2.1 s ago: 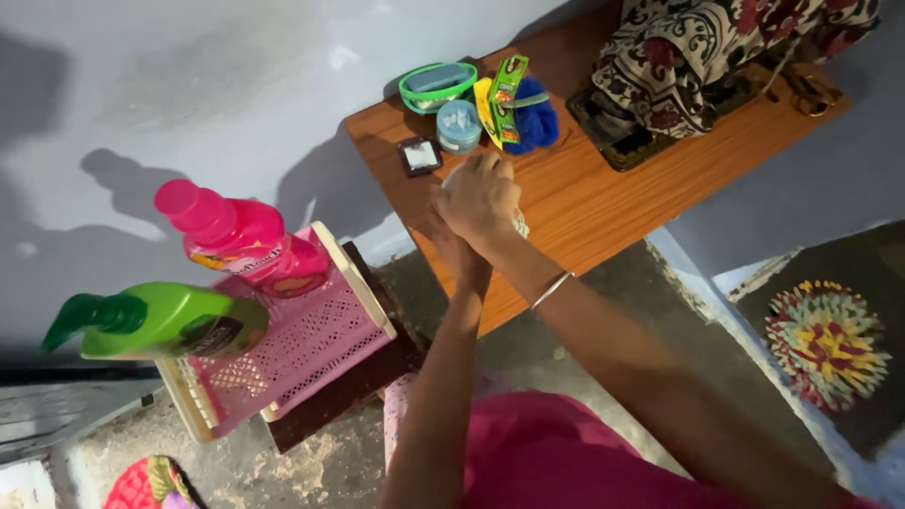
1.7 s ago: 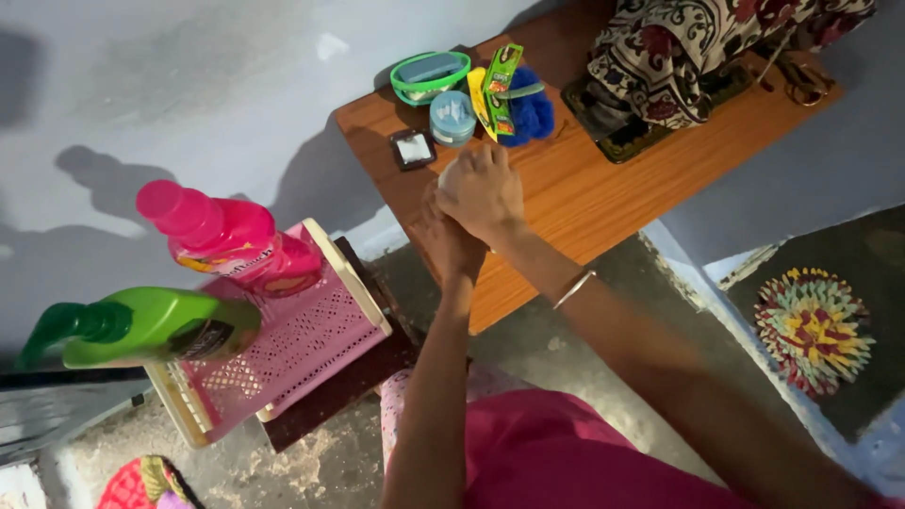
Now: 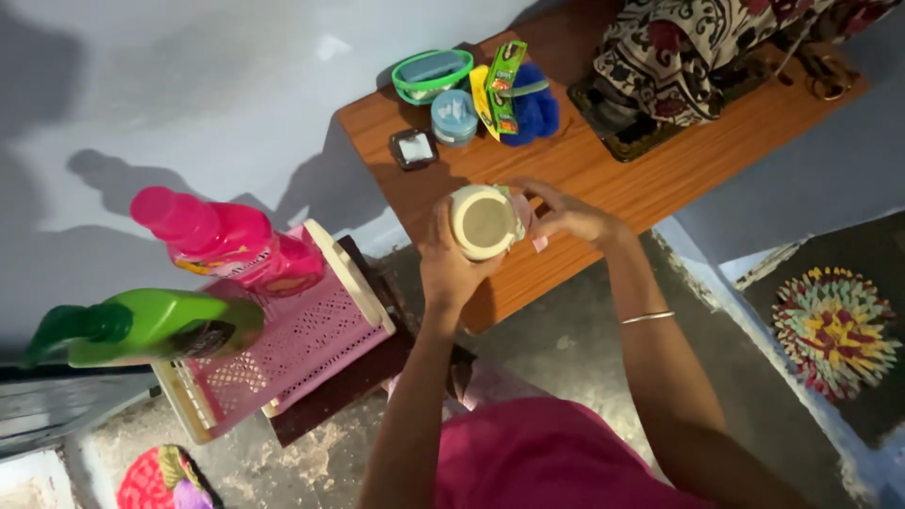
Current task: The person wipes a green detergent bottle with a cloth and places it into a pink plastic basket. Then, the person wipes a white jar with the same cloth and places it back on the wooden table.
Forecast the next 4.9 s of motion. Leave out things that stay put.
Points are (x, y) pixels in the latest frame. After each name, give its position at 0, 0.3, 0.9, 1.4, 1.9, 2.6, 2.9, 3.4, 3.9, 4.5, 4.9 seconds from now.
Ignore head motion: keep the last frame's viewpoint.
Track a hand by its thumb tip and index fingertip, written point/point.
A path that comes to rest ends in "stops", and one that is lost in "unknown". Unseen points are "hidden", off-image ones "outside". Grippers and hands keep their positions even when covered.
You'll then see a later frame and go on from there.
white plastic jar: (482, 223) (473, 215) (469, 205) (461, 212) (460, 215) (461, 215) (460, 216) (468, 215) (469, 218) (473, 225) (476, 229)
pale pink jar lid: (529, 221) (521, 243) (524, 260) (465, 199) (461, 198) (458, 198) (459, 196) (475, 191) (460, 194) (464, 193) (471, 187)
small patterned wiping cloth: (493, 263) (493, 263) (493, 263) (493, 263) (493, 263) (493, 263) (493, 263) (499, 249) (493, 188) (449, 145) (453, 165)
left hand: (504, 252)/(450, 196) (498, 239)/(443, 189) (492, 233)/(430, 182) (489, 239)/(429, 182) (489, 237)/(428, 180) (490, 242)/(430, 182) (486, 242)/(440, 184) (444, 218)/(397, 184) (445, 164)/(446, 168) (440, 174)/(446, 174) (450, 159)/(454, 162)
right hand: (534, 239)/(505, 186) (522, 262)/(499, 177) (523, 283)/(486, 209) (457, 229)/(464, 168) (440, 210)/(453, 175) (453, 223)/(450, 174) (429, 206)/(461, 192) (505, 231)/(507, 205) (496, 182)/(499, 161) (453, 152)/(458, 141) (470, 173)/(476, 148)

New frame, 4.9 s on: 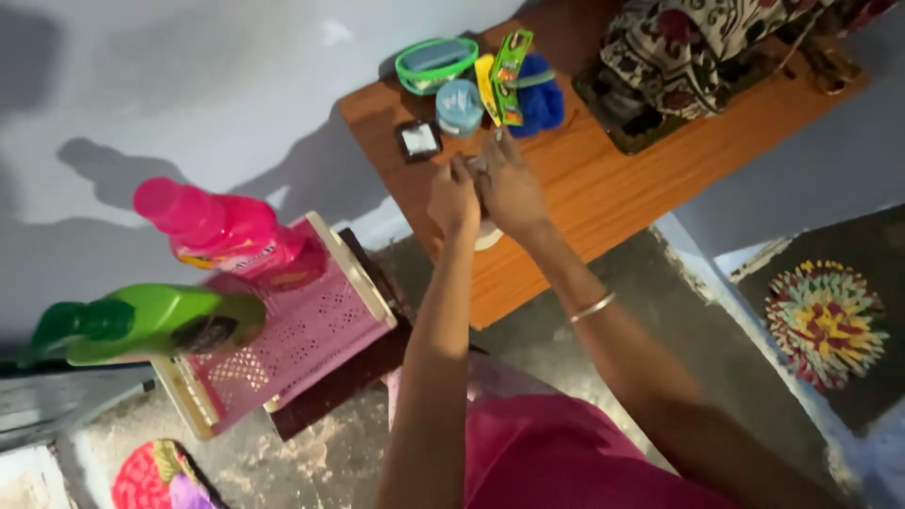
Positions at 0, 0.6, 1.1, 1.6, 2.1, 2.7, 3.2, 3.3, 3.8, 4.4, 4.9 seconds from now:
white plastic jar: (484, 226) (494, 215) (480, 228) (495, 228) (503, 217) (504, 222) (510, 211) (520, 209) (520, 229) (529, 225) (542, 219)
pale pink jar lid: (478, 184) (484, 184) (476, 179) (487, 191) (500, 177) (497, 174) (498, 177) (510, 178) (512, 187) (524, 183) (536, 190)
small patterned wiping cloth: (481, 163) (478, 142) (486, 166) (487, 157) (516, 139) (522, 156) (515, 135) (520, 131) (536, 152) (551, 145) (555, 149)
left hand: (457, 157)/(460, 160) (464, 163)/(460, 169) (464, 161)/(458, 158) (470, 161)/(465, 153) (500, 138)/(500, 149) (484, 147)/(483, 156) (488, 158)/(479, 159) (494, 164)/(480, 163) (507, 156)/(508, 159) (511, 151)/(509, 155) (519, 155)/(516, 158)
right hand: (479, 170)/(484, 145) (473, 142)/(477, 137) (476, 164)/(498, 134) (484, 163)/(483, 138) (511, 141)/(524, 135) (514, 175)/(518, 147) (499, 142)/(515, 133) (504, 132)/(518, 130) (520, 156)/(529, 147) (531, 153)/(543, 132) (538, 139)/(544, 147)

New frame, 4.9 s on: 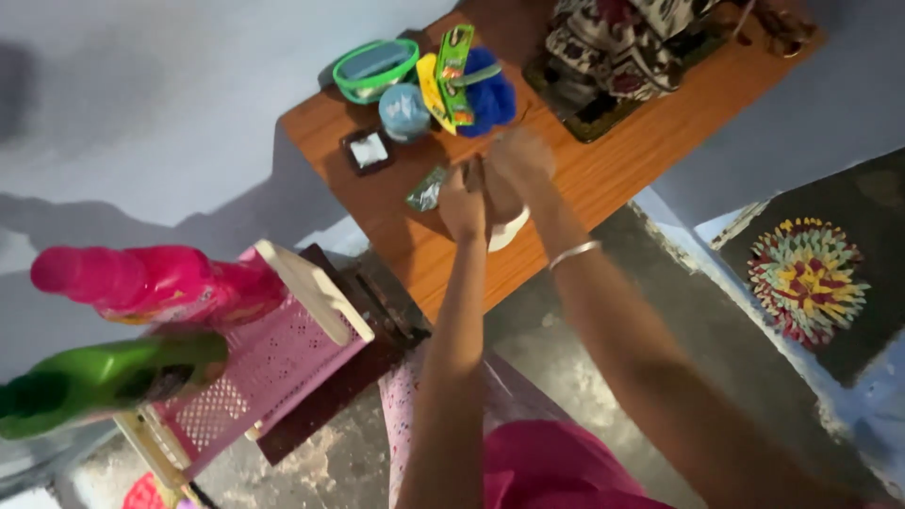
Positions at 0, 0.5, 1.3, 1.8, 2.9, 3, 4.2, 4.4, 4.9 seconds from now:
white plastic jar: (505, 221) (498, 233) (510, 224) (510, 225) (505, 238) (512, 229) (504, 240) (486, 235) (473, 222)
pale pink jar lid: (496, 191) (495, 184) (511, 178) (507, 183) (496, 188) (502, 184) (491, 205) (473, 201) (453, 184)
small patterned wiping cloth: (512, 147) (508, 171) (533, 169) (530, 157) (509, 163) (515, 155) (523, 178) (501, 177) (490, 173)
left hand: (474, 157)/(474, 160) (474, 156)/(477, 161) (488, 157)/(485, 162) (485, 160)/(484, 167) (485, 162)/(488, 167) (489, 162)/(489, 165) (515, 186)/(493, 174) (502, 197)/(466, 168) (476, 175)/(439, 156)
right hand: (497, 137)/(506, 143) (503, 172)/(512, 145) (525, 173)/(537, 149) (523, 154)/(526, 147) (504, 163)/(505, 143) (504, 155)/(512, 158) (526, 174)/(518, 170) (501, 174)/(492, 168) (496, 170)/(487, 164)

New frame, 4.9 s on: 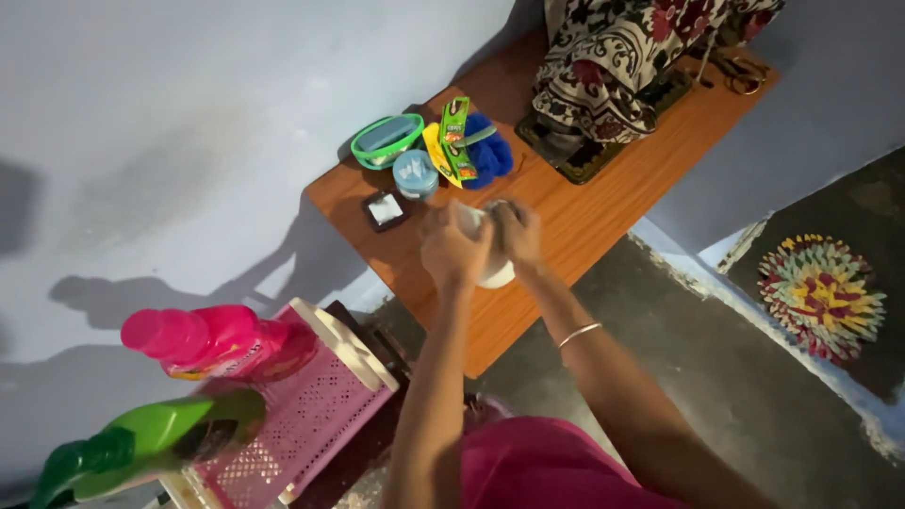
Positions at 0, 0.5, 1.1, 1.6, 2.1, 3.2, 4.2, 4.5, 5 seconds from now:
white plastic jar: (489, 257) (479, 240) (498, 247) (474, 247) (472, 242) (460, 249) (485, 263) (479, 247) (473, 232)
pale pink jar lid: (468, 225) (446, 227) (469, 228) (458, 228) (444, 225) (443, 231) (484, 231) (466, 213) (458, 197)
small patterned wiping cloth: (499, 212) (502, 217) (519, 252) (491, 229) (495, 227) (481, 231) (511, 226) (495, 206) (487, 194)
left hand: (489, 215)/(453, 201) (473, 215)/(434, 203) (500, 218)/(474, 197) (482, 217)/(455, 204) (466, 216)/(428, 197) (465, 215)/(416, 214) (507, 258)/(484, 197) (494, 218)/(444, 192) (482, 199)/(444, 173)
right hand: (504, 209)/(495, 204) (508, 213)/(503, 208) (527, 235)/(516, 224) (498, 223)/(486, 218) (504, 206)/(499, 205) (482, 226)/(478, 214) (527, 216)/(511, 217) (511, 200)/(498, 196) (497, 199)/(491, 188)

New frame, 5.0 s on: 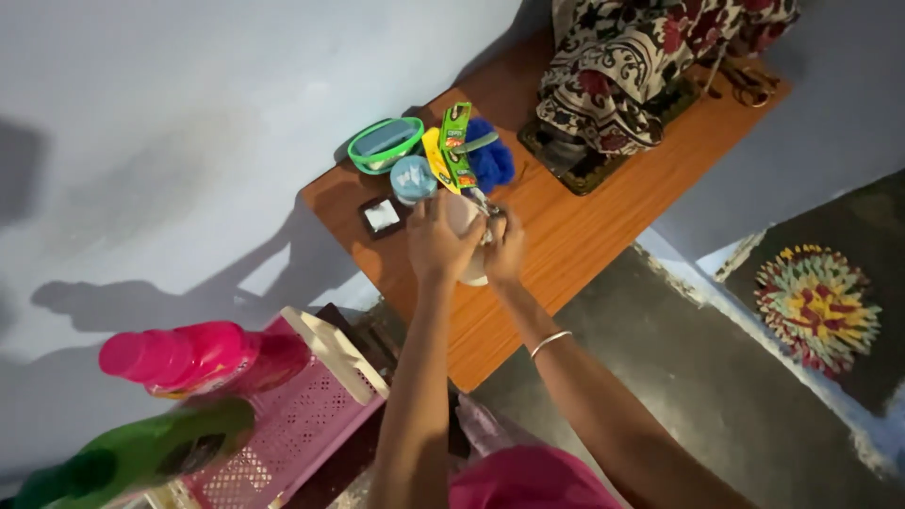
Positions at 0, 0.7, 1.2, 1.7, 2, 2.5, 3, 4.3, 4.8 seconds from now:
white plastic jar: (471, 252) (489, 232) (482, 240) (535, 196) (527, 170) (444, 141) (421, 93) outside (471, 210)
pale pink jar lid: (457, 216) (461, 204) (460, 207) (502, 147) (500, 112) (393, 67) (355, 1) outside (464, 164)
small patterned wiping cloth: (486, 211) (501, 223) (502, 253) (490, 240) (484, 232) (504, 205) (481, 176) (485, 98) (509, 156)
left hand: (481, 219)/(443, 191) (488, 201)/(445, 182) (498, 215)/(444, 175) (544, 157)/(488, 110) (529, 149)/(471, 97) (407, 89)/(345, 63) (415, 89)/(333, 38) outside (506, 222)/(433, 152)
right hand: (497, 216)/(491, 205) (512, 210)/(507, 204) (513, 232)/(498, 238) (531, 200)/(486, 192) (519, 185)/(483, 178) (517, 160)/(494, 150) (523, 100)/(458, 86) (488, 83)/(496, 65) (517, 140)/(510, 137)

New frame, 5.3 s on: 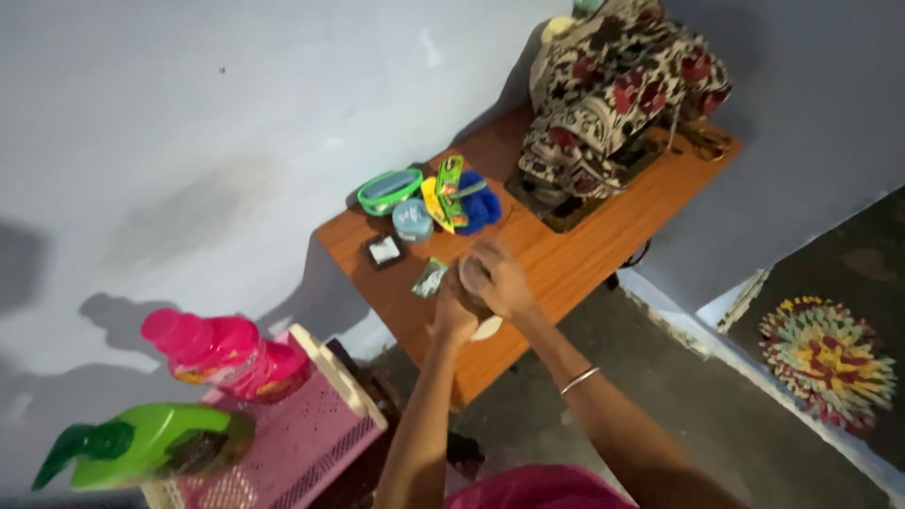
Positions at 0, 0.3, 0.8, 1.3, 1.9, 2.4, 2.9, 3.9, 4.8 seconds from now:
white plastic jar: (481, 308) (476, 316) (476, 306) (479, 309) (455, 311) (465, 300) (455, 306) (459, 301) (459, 287)
pale pink jar lid: (475, 273) (470, 280) (478, 284) (471, 280) (453, 280) (442, 284) (431, 283) (442, 279) (444, 264)
small patterned wiping cloth: (478, 263) (486, 251) (496, 236) (471, 250) (495, 278) (457, 271) (445, 270) (465, 267) (463, 247)
left hand: (501, 299)/(463, 254) (486, 299)/(471, 273) (472, 285)/(454, 263) (454, 256)/(458, 264) (470, 262)/(464, 259) (457, 280)/(431, 266) (444, 276)/(422, 269) (455, 271)/(435, 256) (461, 283)/(433, 241)
right hand: (478, 267)/(475, 248) (450, 269)/(455, 266) (483, 226)/(486, 236) (464, 243)/(470, 250) (494, 252)/(485, 258) (459, 257)/(450, 260) (453, 265)/(439, 264) (473, 263)/(457, 258) (473, 241)/(462, 243)

